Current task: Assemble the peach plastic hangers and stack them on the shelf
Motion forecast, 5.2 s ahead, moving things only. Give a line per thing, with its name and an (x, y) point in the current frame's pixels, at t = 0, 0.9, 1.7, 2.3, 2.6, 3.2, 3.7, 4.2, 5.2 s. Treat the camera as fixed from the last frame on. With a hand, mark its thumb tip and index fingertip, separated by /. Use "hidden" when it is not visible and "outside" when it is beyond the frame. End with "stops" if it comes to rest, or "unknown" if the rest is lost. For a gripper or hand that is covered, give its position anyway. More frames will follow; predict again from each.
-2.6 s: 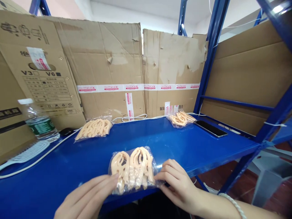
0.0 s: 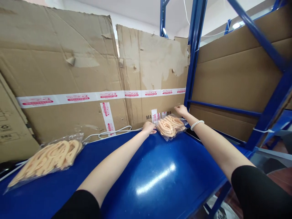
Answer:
clear plastic bag: (49, 158) (56, 158) (53, 156) (72, 166) (81, 189) outside outside outside (76, 189)
bunch of folded peach hangers: (50, 158) (58, 158) (57, 156) (84, 162) (93, 182) (87, 216) (87, 218) (92, 206) (107, 160)
left hand: (156, 123)/(155, 125) (31, 168)/(28, 165) (40, 167)/(26, 160) (66, 180)/(74, 159) (68, 208)/(87, 163) outside/(91, 175) outside/(90, 178) (77, 194)/(85, 168) (77, 174)/(80, 171)
right hand: (175, 108)/(175, 110) (78, 162)/(77, 158) (61, 148)/(65, 149) (86, 172)/(93, 156) (100, 171)/(103, 166) (116, 165)/(112, 163) (96, 201)/(93, 184) (99, 215)/(88, 178) (109, 160)/(113, 143)

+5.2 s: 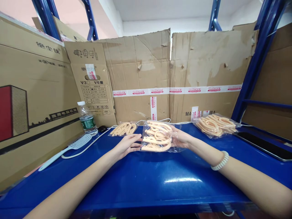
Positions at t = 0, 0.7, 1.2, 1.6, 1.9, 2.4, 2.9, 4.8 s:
clear plastic bag: (158, 137) (128, 124) (126, 127) (118, 128) stops
bunch of folded peach hangers: (157, 136) (166, 131) (161, 131) (158, 130) (155, 128) (151, 127) (152, 128) (155, 127)
left hand: (143, 137)/(142, 137) (114, 128)/(112, 127) (132, 133)/(134, 127) (138, 141)/(137, 133) (137, 139)/(136, 130) (151, 133)/(145, 128) (168, 142)/(161, 132) unknown
right hand: (162, 135)/(161, 126) (170, 129)/(166, 124) (159, 127)/(155, 126) (156, 127)/(159, 120) (155, 137)/(158, 127) (159, 131)/(154, 123) (161, 128)/(154, 126) (162, 126)/(159, 124)

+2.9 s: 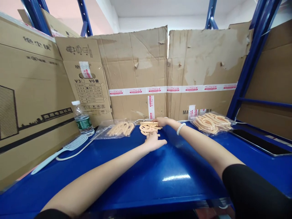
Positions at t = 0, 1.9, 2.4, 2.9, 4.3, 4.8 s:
peach folding hanger body: hidden hidden hidden (155, 121) (145, 143) (149, 150)
peach hanger hook: hidden hidden hidden hidden (150, 137) (155, 149)
small peach hanger end piece: hidden hidden hidden hidden (171, 144) (175, 128)
right hand: (159, 127)/(152, 125) (160, 125)/(156, 124) (156, 126)/(156, 127) (162, 123)/(159, 123) (173, 143)/(173, 144) (170, 137)/(171, 132)

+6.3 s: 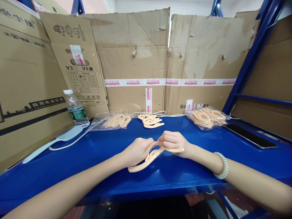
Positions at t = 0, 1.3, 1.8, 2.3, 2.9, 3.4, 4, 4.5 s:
peach folding hanger body: (145, 160) (141, 146) (146, 146) (146, 140) (144, 138) (140, 136) stops
curved peach hanger arm: (155, 153) (149, 146) (154, 144) (165, 138) (168, 135) (169, 128) (168, 140) (168, 140)
peach hanger hook: hidden hidden (150, 141) (153, 134) (151, 132) (146, 130) stops
small peach hanger end piece: (173, 149) (172, 137) (173, 137) (173, 137) (173, 137) (173, 137) (175, 140) (170, 132)
left hand: (155, 143)/(150, 152) (145, 133)/(150, 129) (149, 130)/(152, 135) (151, 132)/(148, 137) (147, 129)/(146, 134) (139, 128)/(141, 133) stops
right hand: (160, 146)/(159, 147) (168, 136)/(164, 131) (155, 154)/(153, 153) (160, 145)/(159, 145) (161, 142)/(161, 146) (169, 130)/(168, 129) (176, 146)/(171, 140) (170, 148)/(166, 139)

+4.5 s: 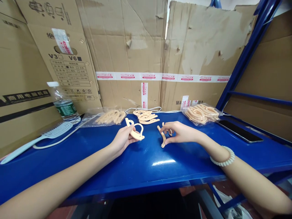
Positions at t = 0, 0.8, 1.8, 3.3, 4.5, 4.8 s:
peach folding hanger body: (134, 133) (141, 138) (137, 134) (130, 141) (140, 138) (143, 134)
curved peach hanger arm: (163, 136) (156, 126) stops
peach hanger hook: (140, 127) (147, 132) (145, 149) (137, 145) (145, 131) (153, 129)
small peach hanger end piece: hidden (143, 127) (163, 134) (171, 115) hidden hidden
left hand: (134, 125)/(135, 129) (147, 136)/(145, 133) (142, 132)/(144, 129) (143, 127)/(144, 131) (140, 125)/(139, 127) (136, 122)/(132, 119)
right hand: (164, 144)/(161, 135) (153, 146)/(148, 143) (156, 127)/(157, 126) (168, 118)/(165, 118) (153, 149)/(147, 141) (152, 148)/(153, 144)

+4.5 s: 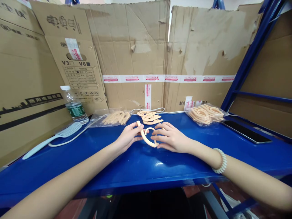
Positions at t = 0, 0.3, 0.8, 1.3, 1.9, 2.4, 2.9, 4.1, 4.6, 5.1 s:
curved peach hanger arm: (161, 126) (161, 126) (161, 126) (161, 126) (161, 126) (161, 126) (161, 126) (164, 129) stops
peach hanger hook: (150, 131) (158, 128) (157, 142) (160, 144) (161, 142) (160, 134) (155, 132) stops
left hand: (145, 125)/(144, 127) (141, 122)/(138, 119) (155, 145)/(154, 145) (156, 147)/(151, 147) (155, 146)/(151, 147) (154, 144)/(150, 144) (149, 140)/(151, 142) (145, 139)/(146, 139) (145, 139)/(146, 140) (148, 141)/(150, 138)
right hand: (157, 148)/(152, 140) (157, 147)/(157, 144) (156, 148)/(158, 145) (156, 151)/(157, 147) (156, 151)/(158, 148) (159, 137)/(157, 135) (158, 139)/(155, 139) (167, 135)/(165, 133) (176, 137)/(169, 134) (171, 133)/(167, 129)

